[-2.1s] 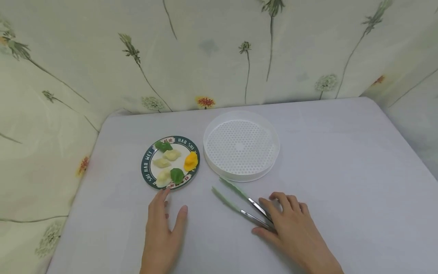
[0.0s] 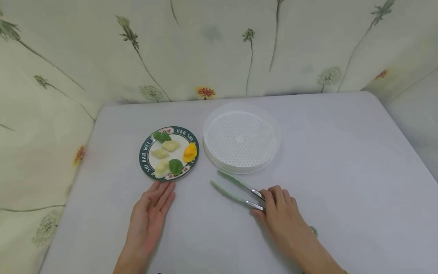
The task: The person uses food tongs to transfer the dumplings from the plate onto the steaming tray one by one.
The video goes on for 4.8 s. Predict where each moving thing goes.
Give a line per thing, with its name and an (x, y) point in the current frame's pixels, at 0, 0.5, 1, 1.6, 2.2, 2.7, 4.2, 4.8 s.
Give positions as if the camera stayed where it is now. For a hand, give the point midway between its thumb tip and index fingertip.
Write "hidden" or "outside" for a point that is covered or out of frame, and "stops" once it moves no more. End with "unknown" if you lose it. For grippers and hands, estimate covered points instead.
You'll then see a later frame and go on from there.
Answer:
green-tipped metal tongs: (249, 197) (244, 195) (231, 191) (213, 181) (206, 175) (201, 172) (217, 157) (239, 151)
green dumpling: (176, 166) (176, 166) (176, 166) (176, 166) (177, 163) (175, 161) (191, 146) (215, 137)
right hand: (264, 201) (263, 199) (250, 193) (232, 184) (227, 176) (220, 175) (239, 163) (258, 159)

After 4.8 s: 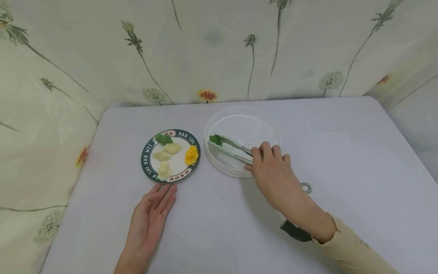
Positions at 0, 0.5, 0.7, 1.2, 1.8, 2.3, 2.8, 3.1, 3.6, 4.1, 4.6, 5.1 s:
green-tipped metal tongs: (240, 154) (239, 158) (239, 158) (239, 159) (236, 156) (220, 161) (210, 162) (205, 165) (212, 164) (204, 170) (214, 164) (209, 163)
right hand: (259, 163) (257, 165) (258, 166) (257, 167) (254, 165) (239, 168) (231, 169) (226, 172) (232, 172) (225, 175) (235, 173) (230, 170)

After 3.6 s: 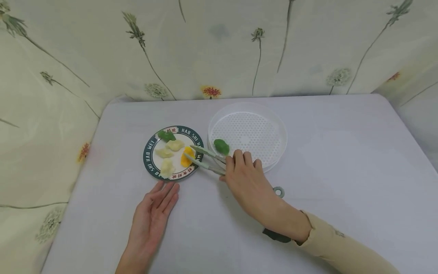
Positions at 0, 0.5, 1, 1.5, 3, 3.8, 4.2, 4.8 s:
green-tipped metal tongs: (216, 163) (208, 169) (218, 163) (213, 162) (231, 149) (250, 144) stops
yellow dumpling: (188, 157) (189, 156) (189, 153) (188, 153) (203, 136) (227, 129) (227, 132) (238, 138)
right hand: (236, 171) (230, 175) (240, 173) (234, 169) (251, 157) (269, 154) stops

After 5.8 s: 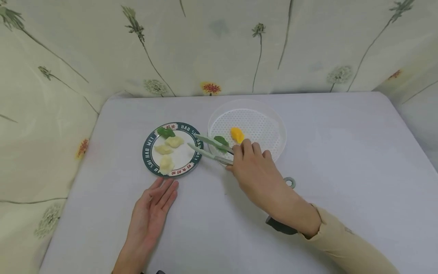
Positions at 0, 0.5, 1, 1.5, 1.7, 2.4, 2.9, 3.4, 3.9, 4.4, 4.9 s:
green-tipped metal tongs: (220, 153) (201, 157) (190, 155) (185, 154) (186, 153) (187, 153) (190, 153) (193, 153) (197, 149) (221, 135) (243, 129)
white dumpling: (164, 149) (164, 149) (164, 149) (164, 149) (164, 150) (165, 150) (166, 151) (167, 151) (170, 149) (190, 130) (213, 122)
right hand: (242, 161) (222, 162) (211, 159) (204, 157) (204, 155) (206, 156) (209, 157) (212, 158) (217, 154) (241, 144) (262, 138)

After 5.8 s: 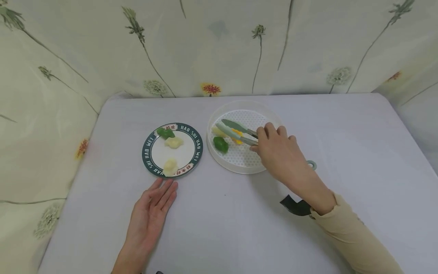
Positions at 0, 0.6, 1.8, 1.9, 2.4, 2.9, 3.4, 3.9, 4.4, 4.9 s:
green-tipped metal tongs: (245, 136) (231, 140) (198, 144) (198, 144) (199, 145) (210, 139) (229, 132) (248, 129) stops
white dumpling: (174, 142) (174, 142) (174, 143) (173, 143) (173, 142) (178, 132) (196, 124) (216, 119) (223, 123) (222, 124)
right hand: (265, 145) (251, 147) (218, 149) (218, 149) (219, 150) (230, 146) (249, 141) (268, 138) stops

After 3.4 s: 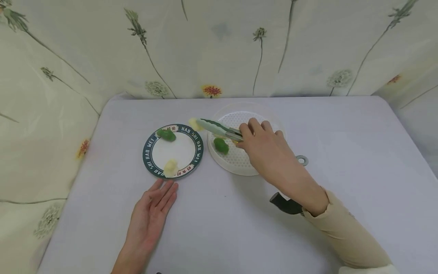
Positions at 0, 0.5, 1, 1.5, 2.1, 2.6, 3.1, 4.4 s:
green-tipped metal tongs: (229, 133) (249, 131) (250, 133) (249, 131) (233, 143) (205, 162) (200, 170) (204, 165)
white dumpling: (196, 125) (216, 120) (224, 124) stops
right hand: (250, 142) (268, 139) (268, 140) (268, 140) (254, 149) (229, 168) (223, 175) (226, 171)

